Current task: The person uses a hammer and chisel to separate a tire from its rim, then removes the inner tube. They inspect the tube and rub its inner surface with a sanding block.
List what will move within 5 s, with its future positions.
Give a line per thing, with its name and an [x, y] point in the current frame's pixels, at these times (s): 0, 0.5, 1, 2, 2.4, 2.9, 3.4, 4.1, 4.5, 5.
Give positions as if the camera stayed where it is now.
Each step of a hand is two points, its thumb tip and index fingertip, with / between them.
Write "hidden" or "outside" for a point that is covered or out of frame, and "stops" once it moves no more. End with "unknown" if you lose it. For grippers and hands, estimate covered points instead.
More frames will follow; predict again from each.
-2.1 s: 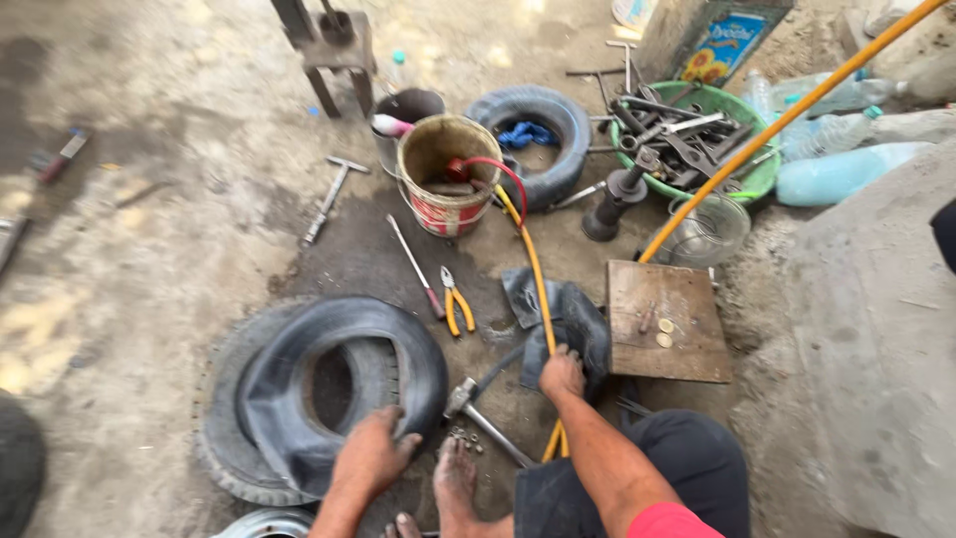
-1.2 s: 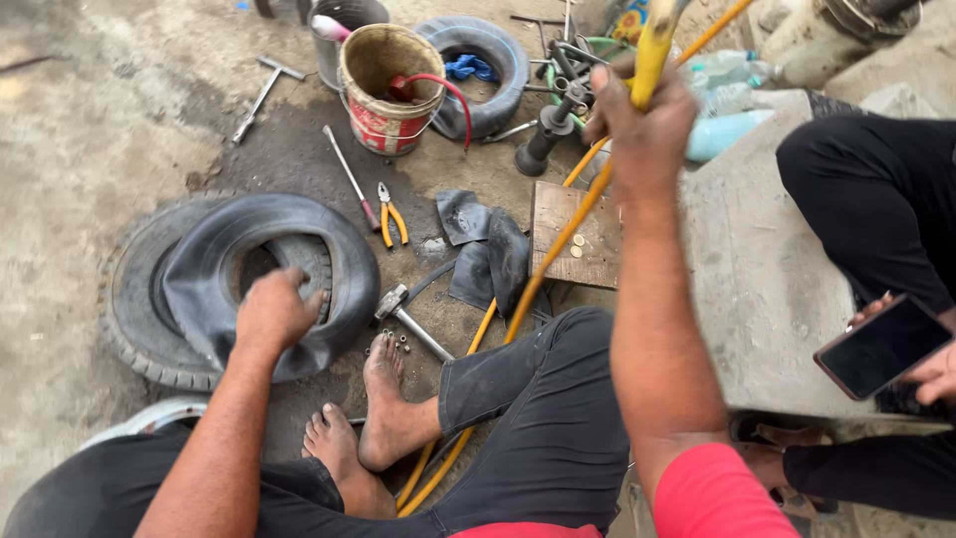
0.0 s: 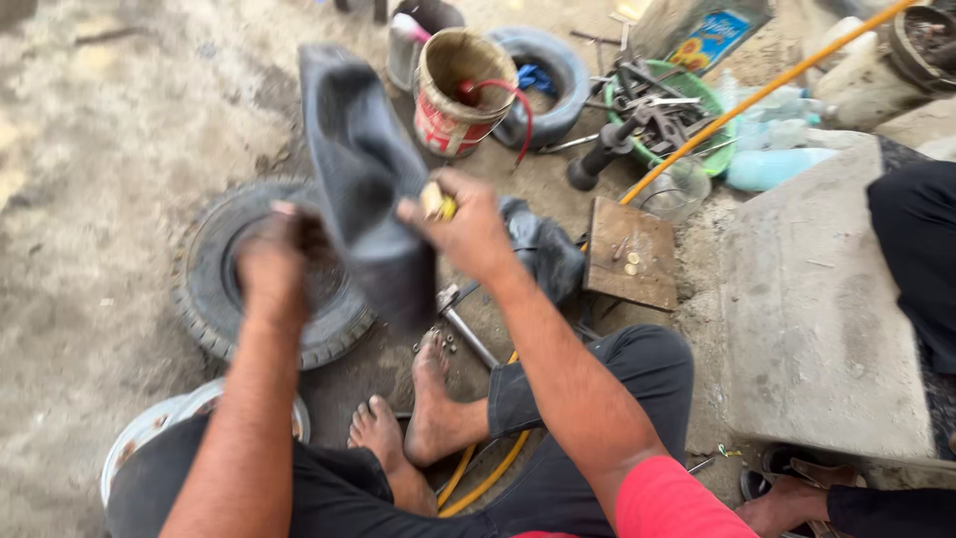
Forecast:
black rubber inner tube: [366, 187] [357, 301] [367, 301] [411, 284] [397, 282] [410, 261] [416, 260] [411, 265] [422, 257] [389, 222]
yellow air hose: [500, 463] [565, 325] [592, 349] [568, 362] [561, 364] [563, 361] [561, 362] [558, 361] [566, 364] [540, 368]
left hand: [283, 213]/[301, 211] [352, 252]/[374, 248] [355, 252]/[373, 253] [375, 271]/[407, 267] [383, 273]/[399, 275] [360, 264]/[408, 263] [363, 262]/[422, 259] [360, 221]/[380, 232] [429, 286]/[379, 204] [413, 289]/[336, 217]
right hand: [392, 221]/[422, 209] [485, 480]/[466, 458] [429, 303]/[427, 307] [413, 304]/[409, 313] [404, 315]/[395, 328] [416, 309]/[407, 321] [426, 311]/[415, 323] [436, 299]/[422, 317] [410, 293]/[399, 277] [389, 280]/[373, 289]

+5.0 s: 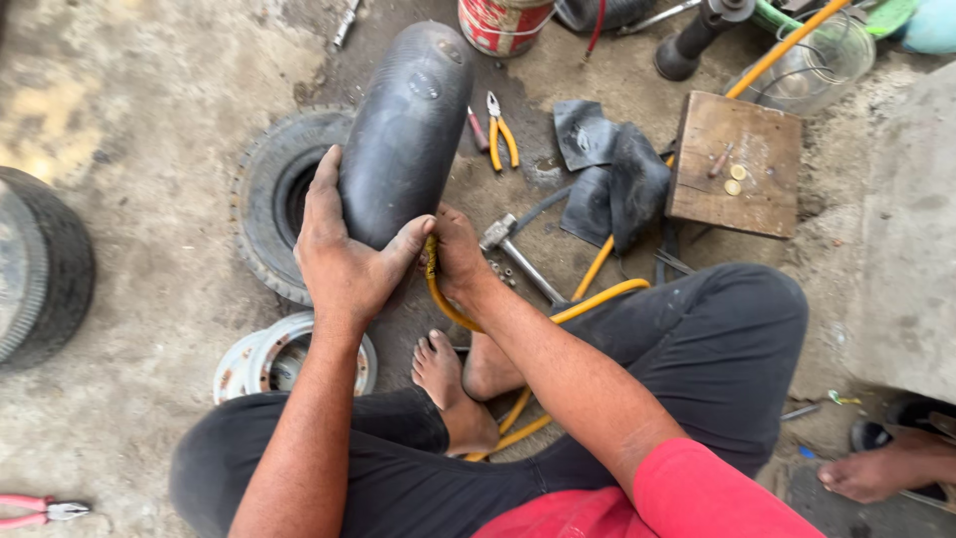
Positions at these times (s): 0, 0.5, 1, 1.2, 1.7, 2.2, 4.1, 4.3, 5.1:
black rubber inner tube: [403, 142] [387, 140] [433, 191] [433, 269] [428, 279] [433, 281] [349, 197] [343, 207] [376, 176]
yellow air hose: [600, 297] [591, 277] [621, 289] [614, 303] [611, 315] [614, 317] [560, 202] stops
red and white bucket with tools: [505, 21] [505, 21] [505, 21] hidden hidden hidden [558, 81] [556, 118] [553, 123]
left hand: [429, 223]/[329, 149] [415, 207]/[315, 150] [379, 220]/[338, 189] [389, 228]/[331, 194] [383, 237]/[348, 187] [385, 230]/[354, 179] [318, 203]/[264, 131] [326, 209]/[256, 163] [372, 206]/[306, 134]
right hand: [423, 206]/[408, 216] [393, 198]/[384, 213] [419, 223]/[418, 237] [418, 278]/[425, 295] [408, 326]/[427, 342] [407, 324]/[427, 341] [542, 102]/[547, 96] [568, 168]/[565, 162] [538, 145]/[543, 125]

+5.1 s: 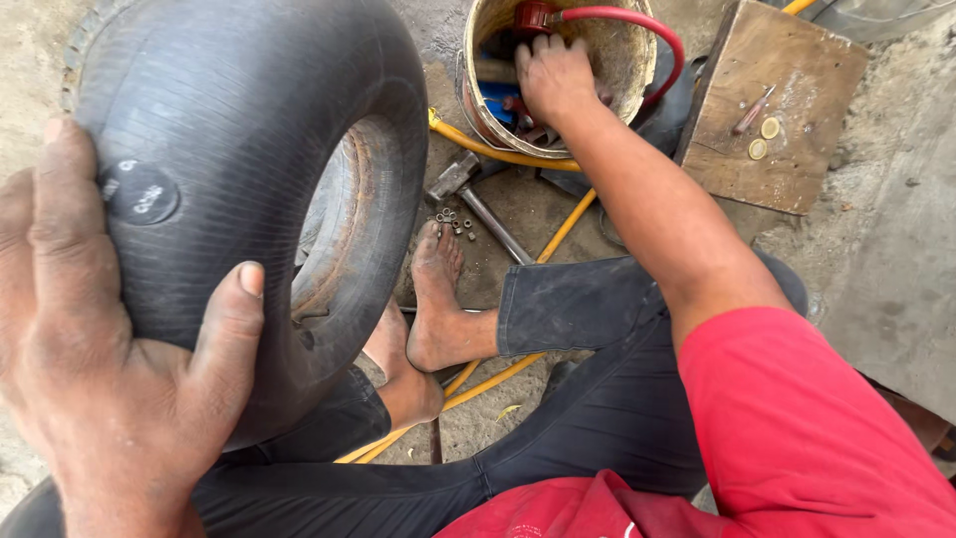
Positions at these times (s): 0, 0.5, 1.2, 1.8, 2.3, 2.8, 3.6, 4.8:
black rubber inner tube: [254, 202] [272, 210] [305, 241] [352, 257] [338, 280] stops
wooden sanding block with maroon sandpaper: [497, 70] [515, 119] [518, 112] [686, 224] [561, 294] [541, 291] [529, 278] [529, 286]
left hand: [240, 275]/[61, 170] [260, 273]/[99, 142] [272, 273]/[123, 152] [259, 268]/[186, 237] [458, 339]/[469, 313] [464, 315]/[465, 288] [504, 353]/[449, 233] [464, 373]/[519, 315]
right hand: [518, 86]/[528, 59] [535, 165]/[552, 134] [547, 136]/[559, 106] [601, 248]/[629, 220] [487, 337]/[506, 300] [476, 327]/[492, 307] [488, 293]/[501, 272] [589, 238]/[549, 207]

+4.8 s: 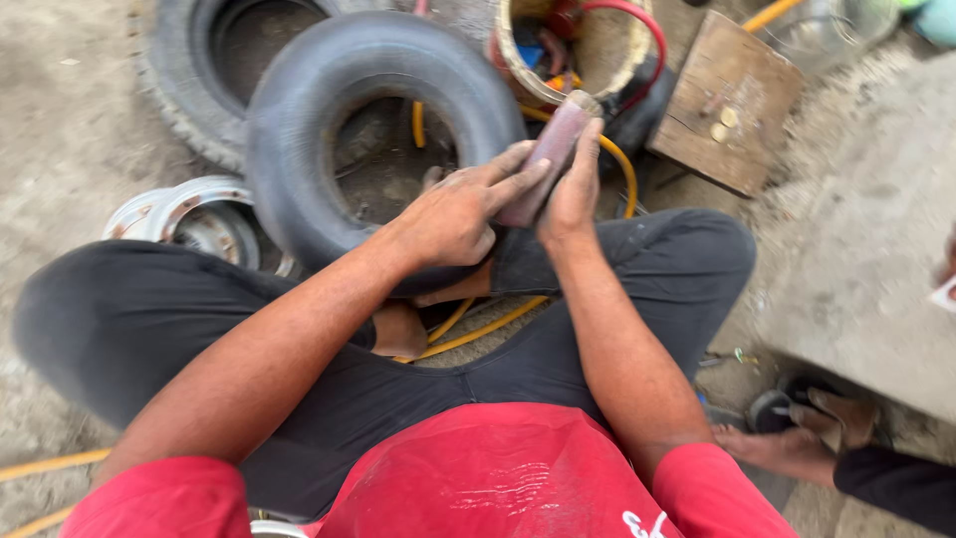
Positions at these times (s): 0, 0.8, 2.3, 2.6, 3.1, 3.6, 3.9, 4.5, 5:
black rubber inner tube: [385, 146] [369, 137] [421, 192] [430, 179] [417, 187] [426, 180] [424, 185] [412, 185] [412, 177]
wooden sanding block with maroon sandpaper: [548, 158] [505, 184] [531, 194] [594, 145] [481, 225] [612, 134] [598, 137] [538, 162] [594, 133]
left hand: [483, 228]/[541, 167] [340, 118]/outside [508, 99]/[519, 67] [510, 102]/[525, 64] [503, 108]/[520, 70] [502, 108]/[517, 70] [498, 112]/[512, 73] [497, 110]/[510, 76] [497, 102]/[515, 67]
right hand: [600, 126]/[569, 110] [520, 159]/[531, 111] [611, 130]/[603, 112] [626, 105]/[631, 90] [572, 137]/[561, 144] [634, 105]/[645, 104] [600, 123]/[614, 121] [576, 123]/[588, 115] [632, 93]/[630, 91]

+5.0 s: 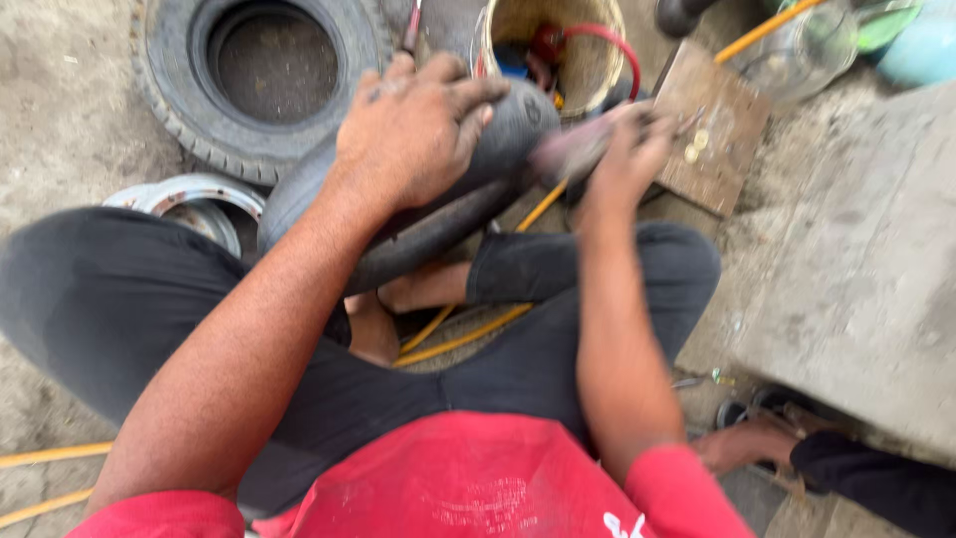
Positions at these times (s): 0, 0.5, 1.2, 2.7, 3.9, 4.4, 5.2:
black rubber inner tube: [411, 187] [393, 179] [428, 190] [447, 191] stops
wooden sanding block with maroon sandpaper: [586, 145] [499, 189] [548, 176] [605, 150] [505, 230] [543, 180] [610, 148]
left hand: [494, 116]/[511, 83] [510, 113]/[511, 77] [517, 132]/[524, 102] [506, 134]/[519, 93] [512, 130]/[514, 88] [511, 130]/[511, 92] [522, 134]/[524, 97]
right hand: [622, 108]/[619, 105] [571, 153]/[582, 150] [580, 125]/[587, 114] [617, 127]/[626, 124] [557, 159]/[571, 154] [577, 146]/[587, 138] [624, 131]/[629, 132]

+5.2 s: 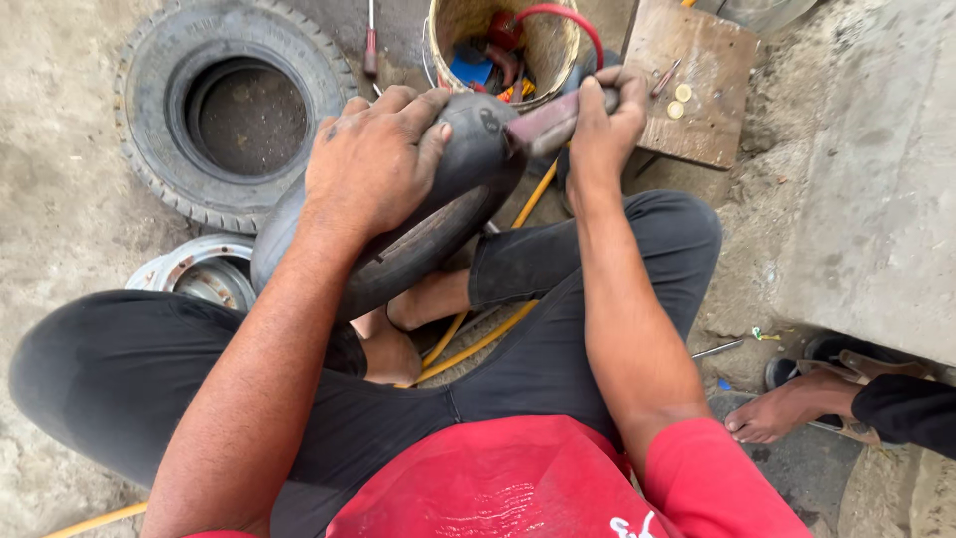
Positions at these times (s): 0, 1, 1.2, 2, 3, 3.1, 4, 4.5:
black rubber inner tube: [391, 209] [388, 209] [385, 207] [375, 222] [381, 214] [388, 208] [377, 211] [383, 203]
wooden sanding block with maroon sandpaper: [560, 120] [523, 145] [444, 237] [489, 170] [446, 233] [516, 139] [471, 206] [475, 186]
left hand: [449, 134]/[446, 94] [440, 123]/[432, 88] [440, 115]/[432, 74] [444, 130]/[443, 84] [454, 116]/[455, 74] [455, 118]/[455, 72] [451, 108]/[455, 66] [445, 113]/[448, 69]
right hand: [570, 98]/[577, 97] [542, 117]/[550, 110] [494, 155]/[500, 147] [519, 124]/[529, 108] [473, 154]/[483, 144] [542, 99]/[543, 97] [515, 123]/[522, 117] [503, 134]/[514, 124]

